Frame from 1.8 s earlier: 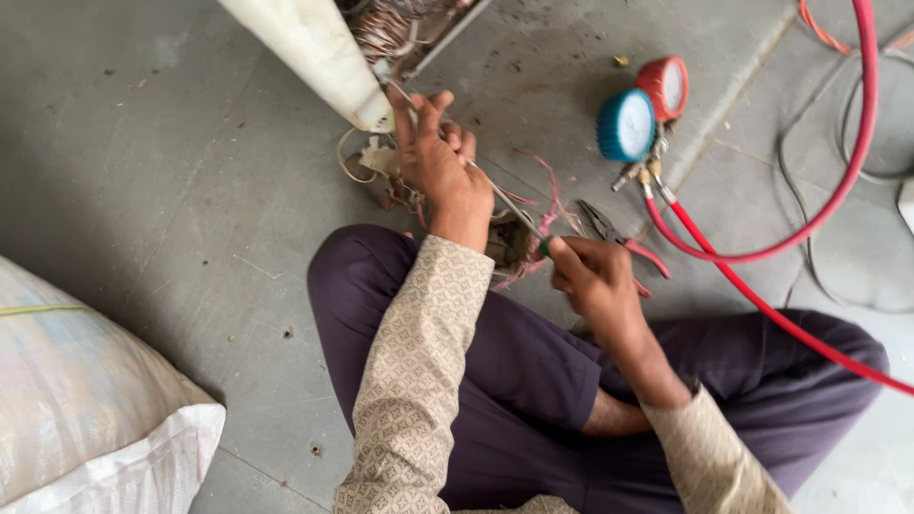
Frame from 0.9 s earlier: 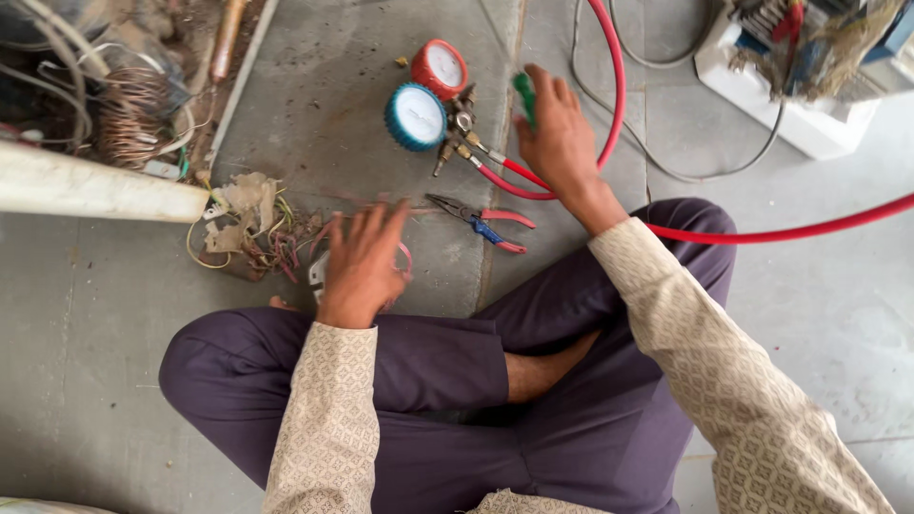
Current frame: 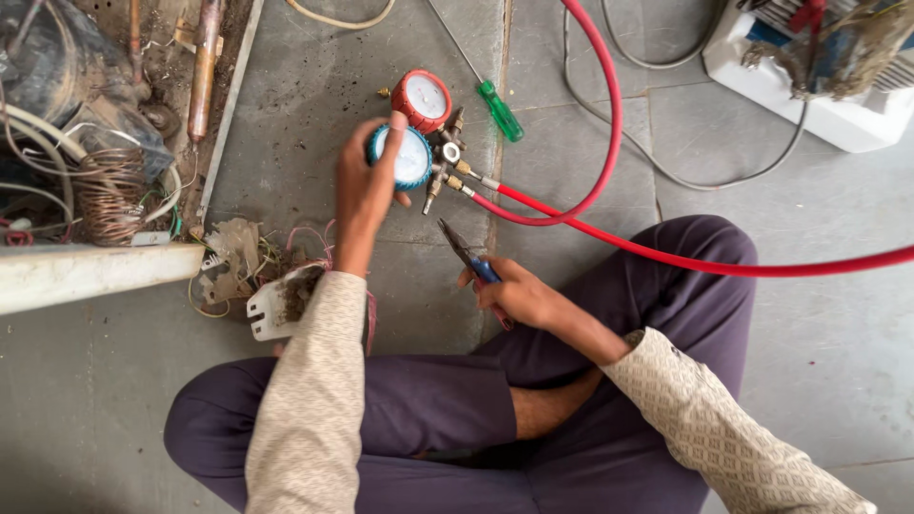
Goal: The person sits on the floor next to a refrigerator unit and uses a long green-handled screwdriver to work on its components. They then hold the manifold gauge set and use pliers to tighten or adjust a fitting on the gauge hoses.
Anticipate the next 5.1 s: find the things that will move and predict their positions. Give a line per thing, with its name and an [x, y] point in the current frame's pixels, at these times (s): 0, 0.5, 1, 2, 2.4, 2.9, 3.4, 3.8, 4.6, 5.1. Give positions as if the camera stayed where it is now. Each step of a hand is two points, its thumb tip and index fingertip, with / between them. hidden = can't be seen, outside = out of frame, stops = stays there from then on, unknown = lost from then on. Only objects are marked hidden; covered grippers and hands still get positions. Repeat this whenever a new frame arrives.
red and blue needle-nose pliers: [478, 268] [482, 267] [469, 265] [460, 252] [462, 258] [460, 259] [458, 269] [466, 256] [465, 253] [460, 258]
left hand: [398, 119]/[391, 123] [388, 132]/[403, 159] [383, 133]/[402, 151] [361, 133]/[384, 139] [367, 136]/[390, 142] [355, 141]/[383, 148] [354, 138]/[381, 138] [370, 135]/[389, 141] [385, 137]/[397, 142] [358, 139]/[383, 144]
right hand: [481, 298]/[466, 279] [490, 308]/[475, 259] [486, 303]/[455, 265] [443, 284]/[477, 280] [447, 288]/[477, 281] [440, 289]/[478, 286] [431, 287]/[449, 291] [450, 276]/[449, 278] [451, 269]/[470, 265] [440, 273]/[474, 285]

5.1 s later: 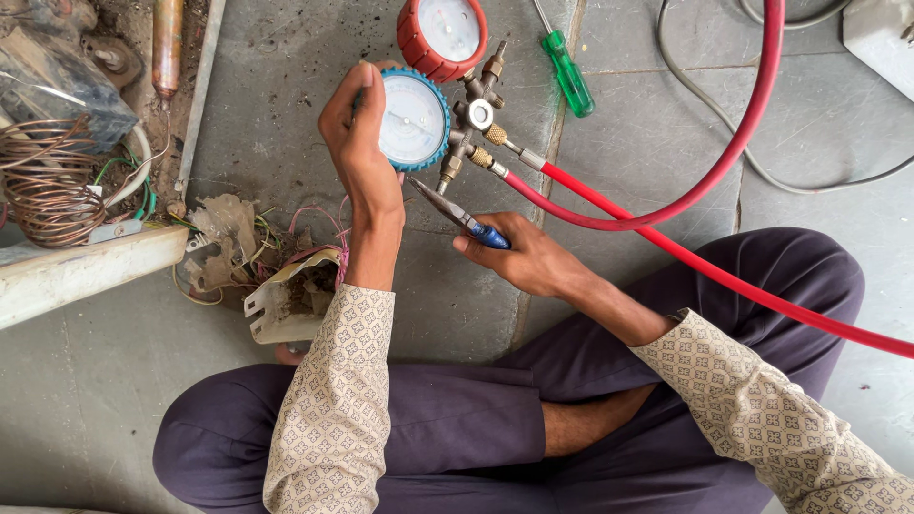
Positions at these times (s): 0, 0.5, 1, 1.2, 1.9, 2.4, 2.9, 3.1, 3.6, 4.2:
red and blue needle-nose pliers: [481, 233] [482, 229] [492, 236] [497, 237] [490, 241] [479, 263] [476, 260] [472, 261] [493, 243] [501, 238]
left hand: [365, 75]/[395, 83] [390, 83]/[412, 80] [394, 83]/[413, 85] [380, 75]/[403, 85] [357, 73]/[386, 93] [373, 80]/[395, 111] [377, 86]/[406, 108] [378, 83]/[402, 100] [377, 73]/[399, 94] [375, 76]/[398, 95]
right hand: [455, 244]/[491, 259] [462, 244]/[471, 235] [475, 255]/[494, 274] [480, 258]/[500, 276] [466, 253]/[501, 276] [455, 258]/[474, 295] [466, 250]/[472, 301] [452, 262]/[464, 302] [481, 261]/[502, 269] [481, 250]/[508, 272]

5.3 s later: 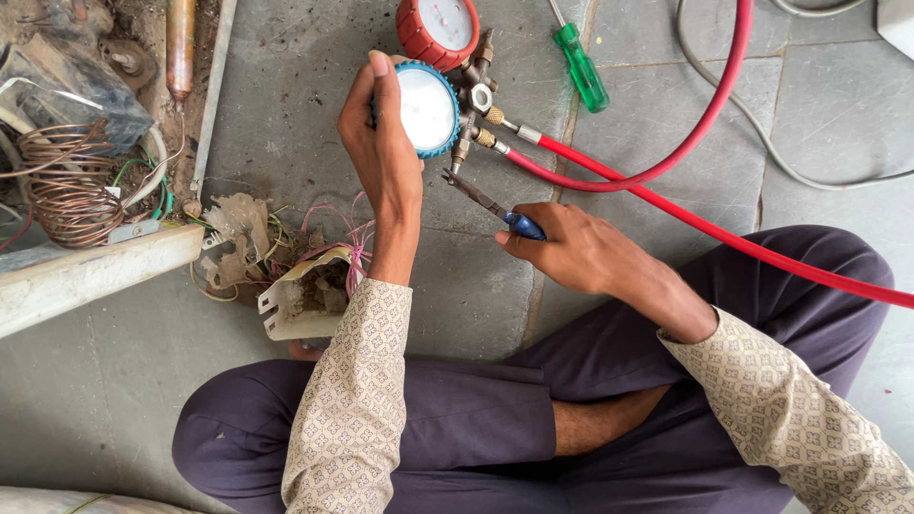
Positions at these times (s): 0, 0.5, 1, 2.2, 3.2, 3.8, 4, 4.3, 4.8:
red and blue needle-nose pliers: [516, 221] [514, 219] [512, 205] [486, 218] [499, 197] [525, 167] [521, 169] [521, 172] [530, 166]
manifold gauge set with red and blue dials: [447, 86] [454, 81] [459, 88] [444, 102] [449, 91] [467, 73] stops
left hand: [375, 66]/[410, 79] [385, 61]/[412, 84] [394, 69]/[422, 88] [402, 87]/[407, 94] [405, 77]/[407, 81] [429, 52]/[431, 66] [424, 49]/[437, 71] stops
right hand: [498, 239]/[526, 240] [505, 239]/[516, 220] [496, 223]/[515, 237] [473, 237]/[485, 240] [490, 223]/[515, 230] [521, 197]/[553, 209] [517, 197]/[552, 208] [515, 198]/[550, 213] [527, 195]/[566, 201]

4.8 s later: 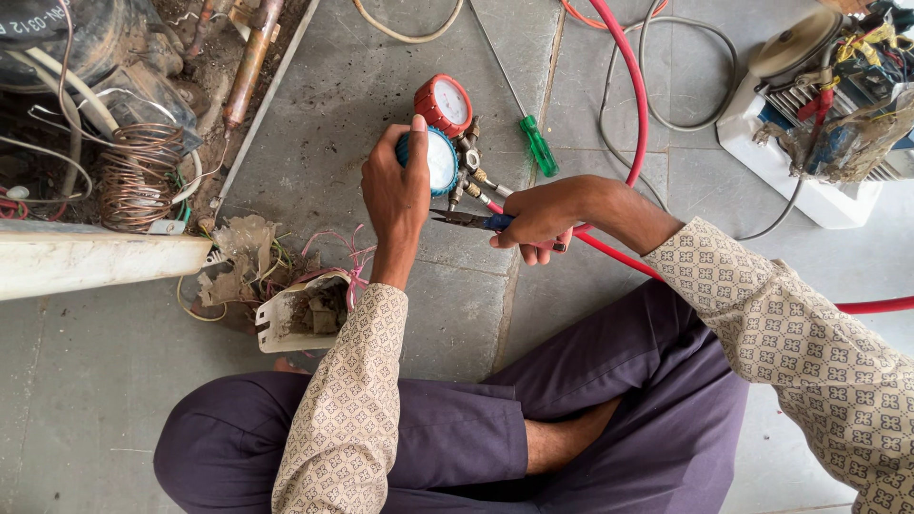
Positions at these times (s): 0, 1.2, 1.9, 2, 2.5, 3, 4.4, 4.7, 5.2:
red and blue needle-nose pliers: [493, 223] [478, 252] [494, 229] [494, 226] [486, 219] [499, 244] [505, 229] [497, 216] [505, 215]
left hand: [419, 120]/[421, 143] [415, 121]/[419, 146] [424, 122]/[421, 140] [425, 122]/[423, 139] [425, 122]/[428, 144] [429, 121]/[429, 141] [433, 121]/[434, 141] [439, 121]/[437, 141] [442, 119]/[442, 141]
right hand: [491, 245]/[522, 254] [459, 266]/[486, 280] [486, 248]/[520, 264] [485, 245]/[526, 261] [488, 233]/[522, 233] [483, 260]/[504, 274] [494, 251]/[519, 262] [503, 233]/[533, 238] [502, 239]/[543, 239]

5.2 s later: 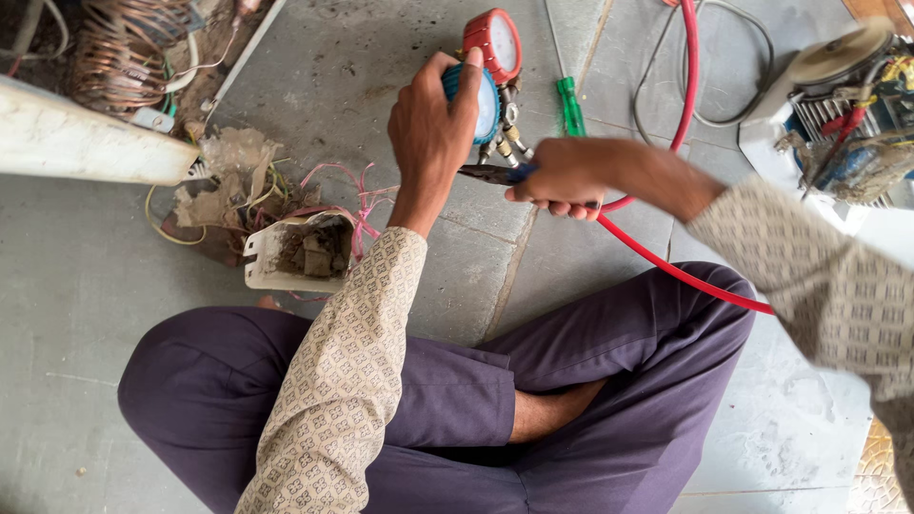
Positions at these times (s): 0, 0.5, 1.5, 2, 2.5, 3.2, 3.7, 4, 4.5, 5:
red and blue needle-nose pliers: [516, 176] [523, 200] [524, 167] [517, 165] [527, 213] [483, 246] [497, 221] [502, 216] [475, 226] [517, 238]
manifold gauge set with red and blue dials: [491, 90] [499, 97] [504, 93] [504, 94] [507, 101] [484, 95] [485, 102] [485, 102] [495, 107] [496, 104]
left hand: [474, 54]/[464, 81] [483, 56]/[473, 79] [498, 49]/[481, 83] [495, 49]/[482, 85] [483, 46]/[479, 76] [449, 57]/[449, 87] [463, 38]/[456, 82] [460, 37]/[453, 90] [460, 49]/[454, 101] [479, 45]/[465, 84]
right hand: [508, 200]/[550, 207] [506, 213]/[522, 237] [533, 191]/[568, 200] [526, 181]/[564, 188] [504, 224]/[515, 236] [472, 250]/[452, 240] [483, 236]/[467, 233] [482, 225]/[494, 246] [452, 211]/[445, 237] [499, 243]/[478, 241]

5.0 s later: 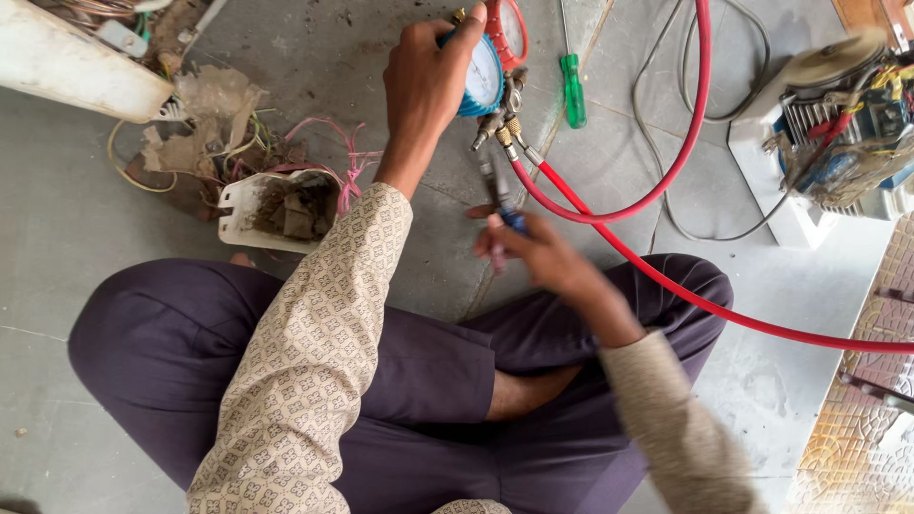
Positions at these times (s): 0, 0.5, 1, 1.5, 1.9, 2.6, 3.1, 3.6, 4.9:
red and blue needle-nose pliers: [506, 214] [514, 177] [462, 197] [505, 206] [528, 177] [511, 191] [465, 206] [512, 181] [462, 204]
left hand: [483, 3]/[465, 47] outside/[468, 45] outside/[453, 61] outside/[463, 46] outside/[462, 51] outside/[462, 45] [474, 9]/[449, 65] outside/[462, 51] [474, 7]/[453, 48]
right hand: [487, 217]/[465, 215] [495, 190]/[501, 222] [435, 176]/[423, 203] [485, 207]/[463, 220] [510, 191]/[518, 222] [462, 204]/[495, 215] [441, 194]/[416, 193] [495, 194]/[533, 232] [433, 186]/[409, 192]

